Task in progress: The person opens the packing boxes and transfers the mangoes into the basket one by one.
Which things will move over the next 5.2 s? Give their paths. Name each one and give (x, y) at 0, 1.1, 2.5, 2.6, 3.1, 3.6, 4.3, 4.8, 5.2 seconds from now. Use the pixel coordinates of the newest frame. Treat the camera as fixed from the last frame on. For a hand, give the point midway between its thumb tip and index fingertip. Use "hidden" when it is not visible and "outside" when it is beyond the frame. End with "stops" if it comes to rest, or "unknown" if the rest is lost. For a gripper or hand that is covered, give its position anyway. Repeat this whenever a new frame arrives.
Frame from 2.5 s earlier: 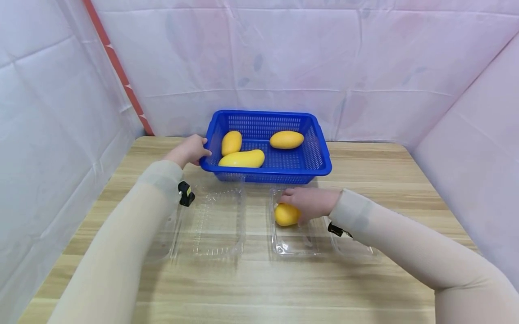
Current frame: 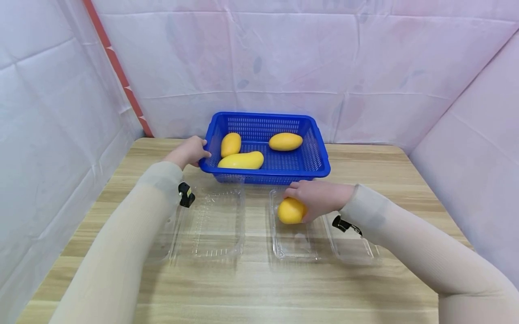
yellow mango: (294, 210) (298, 191) (297, 180) (297, 179) (297, 167) (296, 160) (295, 158) stops
right hand: (301, 214) (306, 194) (307, 182) (306, 180) (307, 168) (305, 160) (303, 159) stops

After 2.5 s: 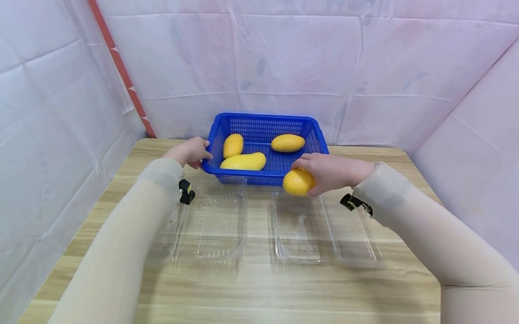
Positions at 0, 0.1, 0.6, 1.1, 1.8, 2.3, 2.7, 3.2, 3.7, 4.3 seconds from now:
yellow mango: (300, 182) (300, 180) (300, 169) (299, 161) (297, 159) (296, 159) (294, 159) (293, 158) stops
right hand: (310, 183) (309, 182) (309, 169) (308, 162) (306, 161) (304, 160) (303, 160) stops

